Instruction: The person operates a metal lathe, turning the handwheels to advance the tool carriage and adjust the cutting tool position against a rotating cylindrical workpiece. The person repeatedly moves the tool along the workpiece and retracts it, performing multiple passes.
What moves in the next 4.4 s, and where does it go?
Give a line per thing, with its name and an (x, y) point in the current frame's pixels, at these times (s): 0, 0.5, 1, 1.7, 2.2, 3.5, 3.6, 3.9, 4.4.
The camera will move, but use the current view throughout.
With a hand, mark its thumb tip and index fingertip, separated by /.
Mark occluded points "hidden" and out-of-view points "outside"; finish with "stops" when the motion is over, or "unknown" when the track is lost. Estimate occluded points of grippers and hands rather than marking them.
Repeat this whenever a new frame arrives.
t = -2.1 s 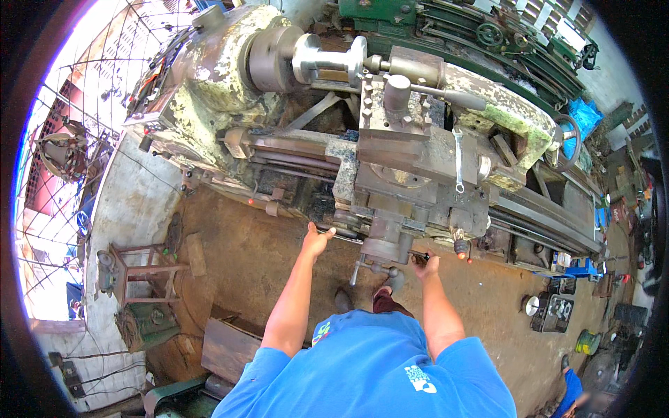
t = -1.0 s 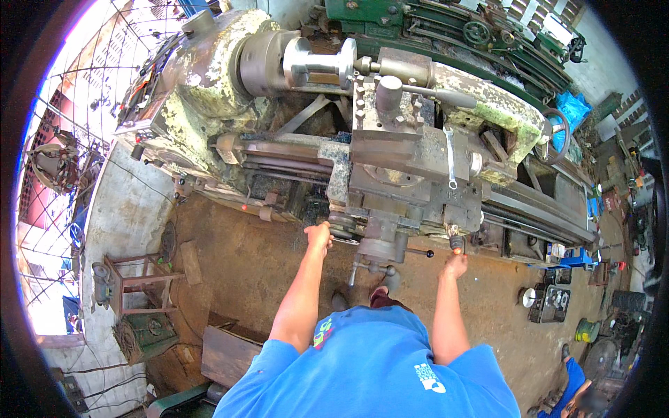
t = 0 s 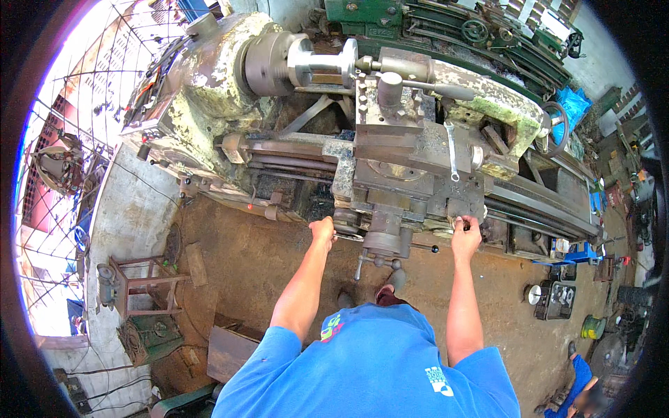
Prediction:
left hand: (330, 218)/(323, 223) (329, 219)/(323, 222) (328, 219)/(327, 224) (347, 224)/(343, 224) (333, 222)/(329, 225) (332, 221)/(323, 226) (332, 221)/(321, 226) (336, 224)/(307, 230) (331, 221)/(320, 228)
right hand: (460, 218)/(464, 218) (461, 219)/(463, 219) (460, 219)/(464, 219) (373, 248)/(405, 234) (374, 246)/(405, 229) (433, 244)/(429, 248) stops

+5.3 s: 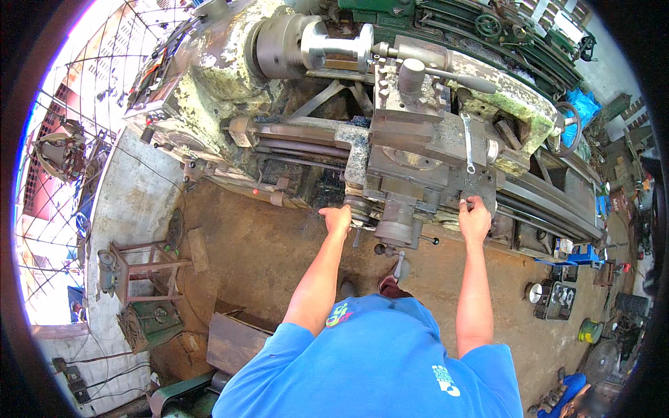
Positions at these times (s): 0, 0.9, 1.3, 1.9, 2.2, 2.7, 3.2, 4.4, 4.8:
left hand: (347, 206)/(317, 214) (345, 205)/(324, 212) (344, 204)/(329, 211) (343, 206)/(328, 211) (342, 206)/(329, 211) (342, 207)/(331, 210) (341, 206)/(335, 209) (335, 206)/(325, 210) (334, 208)/(327, 210)

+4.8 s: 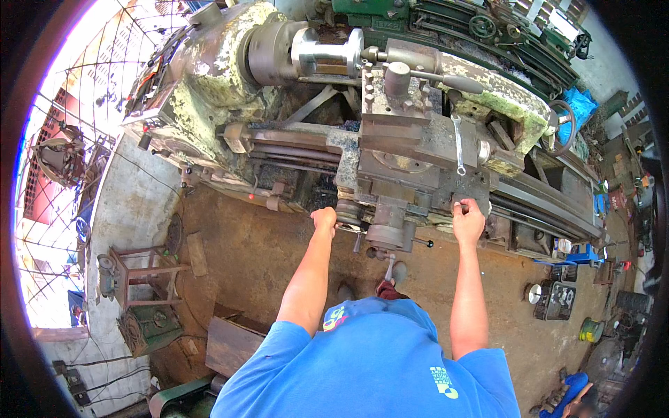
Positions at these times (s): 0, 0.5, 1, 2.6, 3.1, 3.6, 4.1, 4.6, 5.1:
left hand: (328, 212)/(322, 214) (338, 211)/(326, 219) (334, 209)/(326, 215) (328, 209)/(327, 215) (235, 335)/(232, 334) (329, 227)/(314, 212) (322, 258)/(309, 252) (347, 220)/(315, 211) (348, 217)/(314, 212)

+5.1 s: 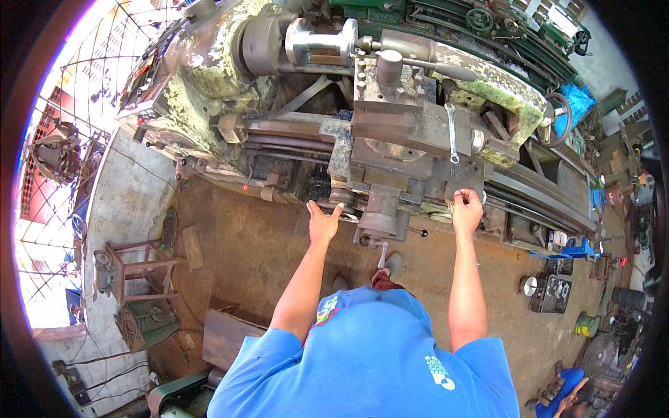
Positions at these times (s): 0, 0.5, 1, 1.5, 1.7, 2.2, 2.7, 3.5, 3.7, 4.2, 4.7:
left hand: (342, 206)/(308, 201) (294, 295)/(290, 297) (319, 221)/(310, 217) (334, 199)/(342, 210) (333, 202)/(335, 213) (321, 209)/(313, 209) (326, 209)/(318, 211) (327, 202)/(312, 207) (327, 201)/(311, 208) (331, 200)/(313, 208) (329, 200)/(306, 208)
right hand: (458, 192)/(460, 193) (457, 191)/(460, 192) (458, 193)/(461, 192) (458, 193)/(460, 193) (458, 192)/(461, 192) (464, 190)/(466, 190) (459, 192)/(460, 193) (426, 229)/(422, 230) (431, 230)/(425, 233) (445, 233)/(438, 237) (461, 200)/(464, 201)

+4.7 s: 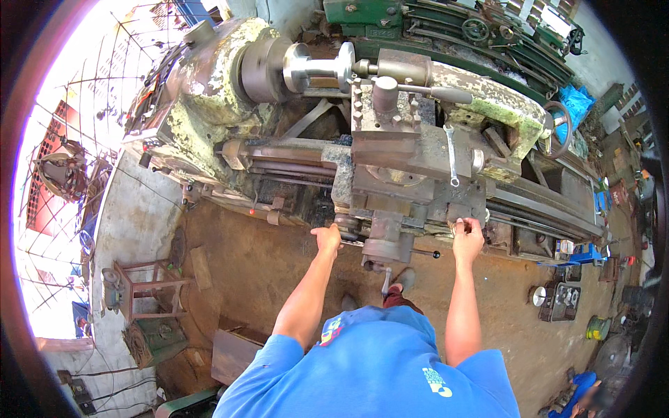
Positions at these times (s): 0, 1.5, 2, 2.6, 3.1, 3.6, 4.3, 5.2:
left hand: (333, 224)/(311, 232) (327, 226)/(329, 229) stops
right hand: (464, 220)/(467, 221) (463, 221)/(466, 221) (463, 221)/(466, 221) (463, 221)/(466, 221) (463, 222)/(466, 221) (463, 222)/(466, 222) (463, 222)/(466, 222) (378, 253)/(393, 240)

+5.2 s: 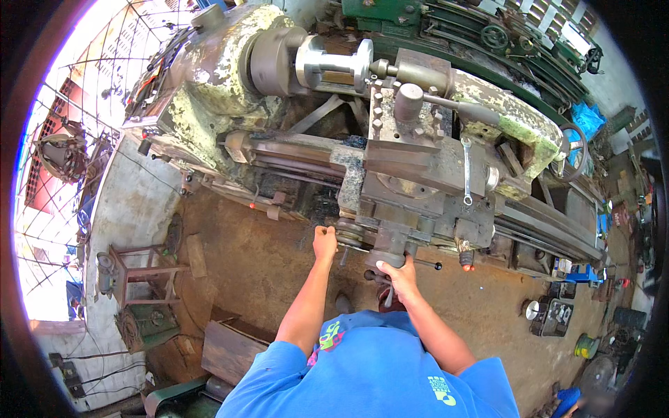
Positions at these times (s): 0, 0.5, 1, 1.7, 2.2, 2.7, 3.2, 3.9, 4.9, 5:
left hand: (331, 227)/(329, 232) (333, 227)/(330, 232) (333, 226)/(329, 231) (339, 232)/(316, 237) (336, 229)/(325, 235) (330, 228)/(312, 231) (319, 250)/(311, 242) (312, 318)/(314, 320) (321, 303)/(323, 301) (318, 306)/(320, 306)
right hand: (380, 262)/(396, 249) (397, 267)/(387, 258) (382, 263)/(395, 248) (436, 262)/(432, 266) (436, 260)/(428, 266) (436, 261)/(434, 264) (479, 234)/(482, 229) (470, 232)/(474, 228) stops

